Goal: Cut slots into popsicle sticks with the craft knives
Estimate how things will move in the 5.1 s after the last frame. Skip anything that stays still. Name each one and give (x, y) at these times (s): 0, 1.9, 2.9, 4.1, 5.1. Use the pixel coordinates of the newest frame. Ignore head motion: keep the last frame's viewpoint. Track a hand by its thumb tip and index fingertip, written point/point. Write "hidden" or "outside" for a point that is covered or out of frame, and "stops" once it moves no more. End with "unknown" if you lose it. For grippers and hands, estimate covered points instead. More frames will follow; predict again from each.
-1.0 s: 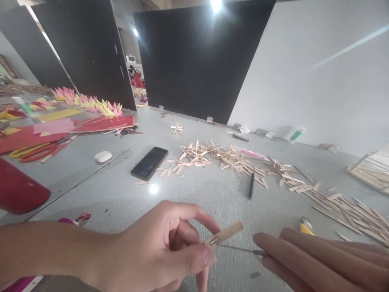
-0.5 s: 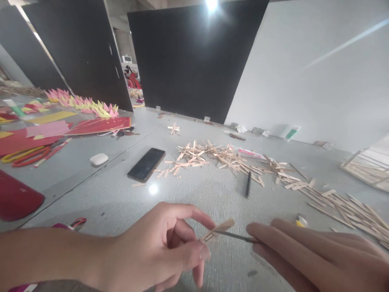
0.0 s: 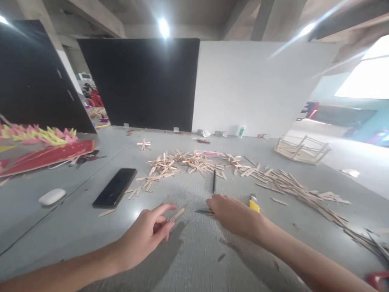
slotted popsicle stick: (176, 217) (178, 213) (177, 215) (172, 268) (173, 261)
yellow utility knife: (254, 205) (254, 205) (257, 226) (210, 178) (205, 182)
thin craft knife with wooden handle: (208, 212) (222, 208) (220, 188) stops
black pen: (214, 181) (225, 180) (219, 182) stops
left hand: (174, 220)/(177, 211) (176, 209)/(179, 206) (172, 210)/(179, 211) (171, 268)/(177, 227) (174, 279)/(180, 243)
right hand: (208, 219)/(207, 210) (210, 210)/(210, 203) (234, 198)/(233, 193) (212, 176)/(208, 169) (204, 185)/(204, 178)

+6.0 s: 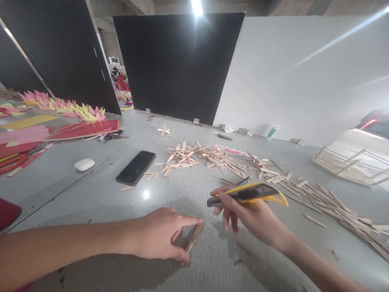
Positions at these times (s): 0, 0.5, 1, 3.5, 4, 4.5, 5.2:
slotted popsicle stick: (193, 238) (192, 243) (195, 257) (202, 250) (201, 247) (200, 246) (195, 240)
yellow utility knife: (249, 194) (247, 234) (249, 243) (291, 208) (298, 203) stops
plain popsicle stick: hidden hidden hidden hidden hidden (290, 178) (264, 212)
left hand: (193, 267)/(203, 225) (193, 269)/(204, 222) (190, 289)/(210, 238) (195, 244)/(209, 231) (192, 255)/(213, 249) (190, 251)/(208, 246) (191, 236)/(205, 238)
right hand: (219, 193)/(213, 198) (208, 231)/(204, 233) (203, 235)/(210, 250) (291, 207)/(292, 199) (299, 191)/(300, 185) (290, 169)/(290, 164) unknown

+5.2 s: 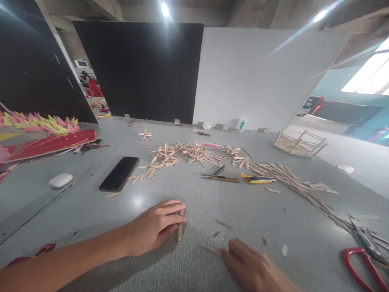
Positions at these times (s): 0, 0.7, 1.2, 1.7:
slotted popsicle stick: (181, 226) (170, 218) (169, 217) (171, 215)
plain popsicle stick: (236, 192) (197, 255) (259, 184) (274, 216)
left hand: (176, 224)/(189, 223) (170, 212)/(176, 214) stops

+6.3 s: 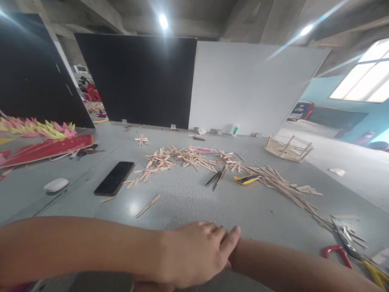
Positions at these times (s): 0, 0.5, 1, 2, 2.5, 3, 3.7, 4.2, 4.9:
slotted popsicle stick: (148, 206) (148, 206) (155, 197) (145, 192) hidden hidden hidden (150, 203) (165, 229)
plain popsicle stick: hidden hidden (216, 232) (198, 187) (192, 171) (213, 232) (242, 218) (273, 204) hidden
left hand: (229, 270)/(248, 232) (181, 237)/(179, 238) (146, 213)/(159, 205) (136, 201)/(150, 203) (136, 199)/(142, 206) (138, 198)/(142, 206) (140, 198)/(145, 206) (146, 204)/(146, 212) (169, 235)/(175, 227)

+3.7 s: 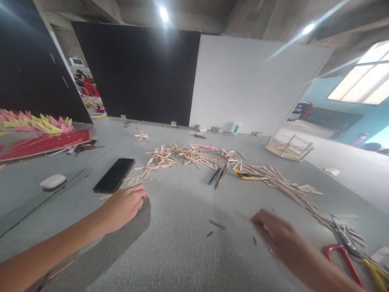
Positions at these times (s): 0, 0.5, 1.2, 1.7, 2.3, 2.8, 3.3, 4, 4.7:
slotted popsicle stick: hidden (153, 202) (171, 230) (165, 223) (159, 221) (157, 223) stops
yellow utility knife: (250, 176) (250, 176) (243, 178) (204, 204) (204, 210) (204, 215) (203, 217) (203, 217) (203, 221)
plain popsicle stick: (244, 217) (274, 203) hidden hidden hidden hidden hidden hidden hidden
left hand: (141, 196)/(145, 204) (147, 202)/(147, 210) (172, 234)/(178, 226) (176, 254)/(186, 219) (179, 262)/(184, 223) (180, 257)/(188, 222) (180, 256)/(188, 225) stops
right hand: (258, 224)/(254, 229) (283, 205)/(283, 210) (239, 176)/(241, 173) (182, 220)/(186, 225) unknown

